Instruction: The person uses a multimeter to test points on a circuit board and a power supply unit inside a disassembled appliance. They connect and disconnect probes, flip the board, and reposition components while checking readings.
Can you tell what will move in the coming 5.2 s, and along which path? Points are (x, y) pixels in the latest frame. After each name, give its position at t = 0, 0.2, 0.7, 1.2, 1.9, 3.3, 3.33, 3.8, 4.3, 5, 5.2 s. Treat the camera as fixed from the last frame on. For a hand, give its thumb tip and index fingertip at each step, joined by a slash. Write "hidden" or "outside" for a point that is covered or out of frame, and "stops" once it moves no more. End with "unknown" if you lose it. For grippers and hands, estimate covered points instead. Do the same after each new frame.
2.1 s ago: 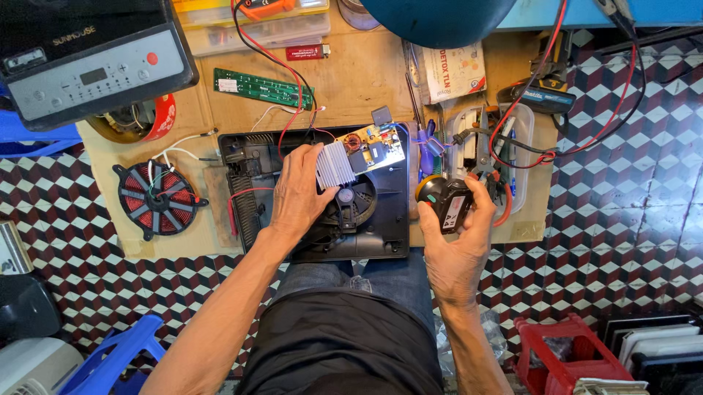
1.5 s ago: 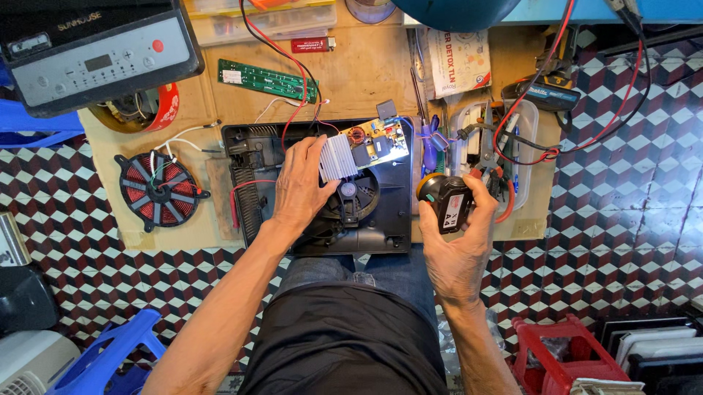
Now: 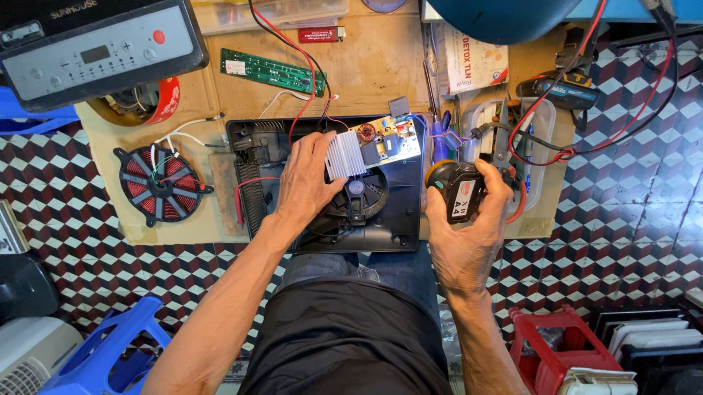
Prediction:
black flashlight with yellow rim and white label: (456, 190) (453, 188) (453, 186) (445, 191) (445, 194) (444, 206) (445, 209) (474, 243) (663, 305) outside outside
left hand: (341, 181)/(332, 133) (341, 182)/(332, 133) (341, 180)/(331, 132) (341, 179)/(330, 130) (341, 179)/(328, 129) (343, 178)/(328, 129) (343, 178)/(328, 129) (345, 180)/(330, 130) (327, 245)/(294, 215) (327, 326)/(290, 321) (336, 295)/(301, 283)
right hand: (430, 194)/(479, 164) (430, 192)/(476, 162) (431, 191)/(477, 161) (423, 198)/(466, 167) (420, 204)/(461, 173) (421, 211)/(462, 182) (424, 212)/(464, 184) (450, 231)/(501, 204) (596, 256)/(657, 226) outside outside

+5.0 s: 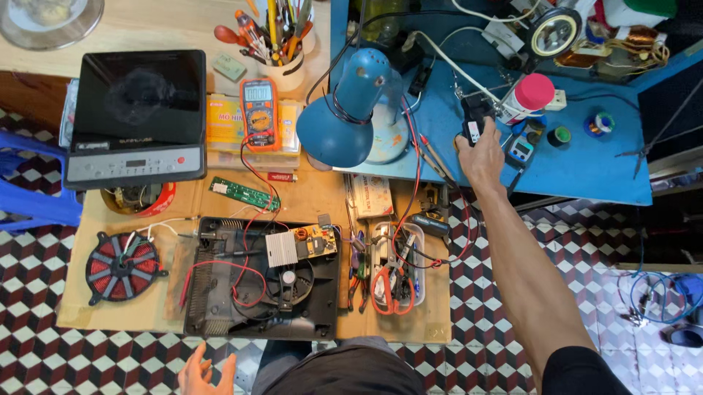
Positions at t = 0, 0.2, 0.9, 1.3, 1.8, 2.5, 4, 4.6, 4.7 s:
black flashlight with yellow rim and white label: (476, 117) (515, 104) (501, 97) stops
red multimeter probe: (433, 160) (433, 160) (406, 174) (330, 257) (328, 253) (299, 230) (289, 206) (294, 194) (290, 195)
black multimeter probe: (440, 161) (440, 161) (423, 169) (328, 259) (320, 271) (387, 247) (334, 201) (356, 195) (357, 195)
left hand: (235, 355)/(201, 342) (253, 306)/(227, 289) (308, 287)/(295, 266) (348, 250)/(363, 256) (342, 247)/(354, 246) (304, 234)/(318, 219) (314, 223)/(312, 207) (311, 203)/(305, 199) (306, 204)/(300, 201)
right hand: (458, 136)/(489, 114) (481, 122)/(504, 104) (496, 182)/(496, 174) (364, 271)/(357, 267) (368, 257)/(357, 254) (429, 261)/(421, 238) (358, 224)/(359, 214) (369, 221)/(365, 214) (371, 217)/(363, 213)

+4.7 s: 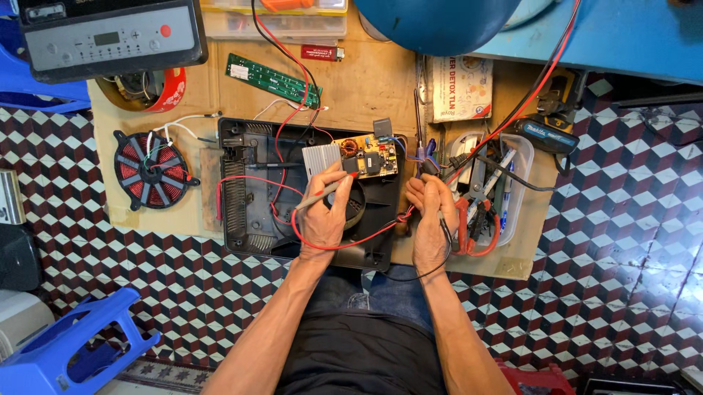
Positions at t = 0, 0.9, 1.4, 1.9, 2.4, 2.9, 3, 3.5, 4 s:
red multimeter probe: (327, 190) (292, 194) (291, 194) (300, 208) (305, 205) (310, 196) (325, 186) (364, 163) (370, 162)
black multimeter probe: (436, 206) (407, 205) (419, 204) (423, 202) (423, 181) (440, 187) (443, 192) (437, 179) (432, 187)
left hand: (348, 180)/(340, 175) (307, 183)/(311, 175) (306, 185)/(313, 185) (316, 201)/(322, 190) (320, 199)/(327, 192) (328, 192)/(331, 188) (345, 182)/(346, 176) (381, 159)/(376, 150) (386, 161)/(381, 152)
right hand: (435, 186)/(423, 176) (399, 192)/(403, 176) (402, 189)/(412, 180) (406, 185)/(415, 177) (405, 171)/(415, 164) (429, 173)/(437, 154) (429, 172)/(429, 157) (432, 166)/(426, 151) (414, 163)/(417, 158)

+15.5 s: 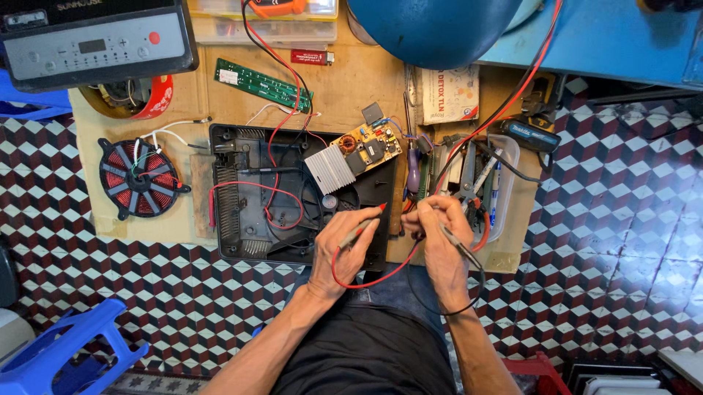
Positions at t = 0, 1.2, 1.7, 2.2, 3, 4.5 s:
red multimeter probe: (361, 226) (445, 238) (432, 229) (436, 210) (409, 202) (416, 197)
black multimeter probe: (448, 235) (473, 244) (450, 244) (453, 231) (431, 222) (426, 207)
long green circuit board: (263, 86) (263, 86) (263, 86) (263, 86) (266, 80) (194, 125)
left hand: (375, 223)/(375, 210) (351, 229)/(334, 188) (322, 201)/(287, 162) (282, 161)/(274, 149) (259, 97)/(255, 66) (195, 155)/(163, 142)
right hand: (425, 203)/(422, 200) (460, 226)/(446, 218) (433, 231)/(425, 221) (426, 215)/(425, 204) (408, 211)/(407, 205) (413, 196)/(414, 193)

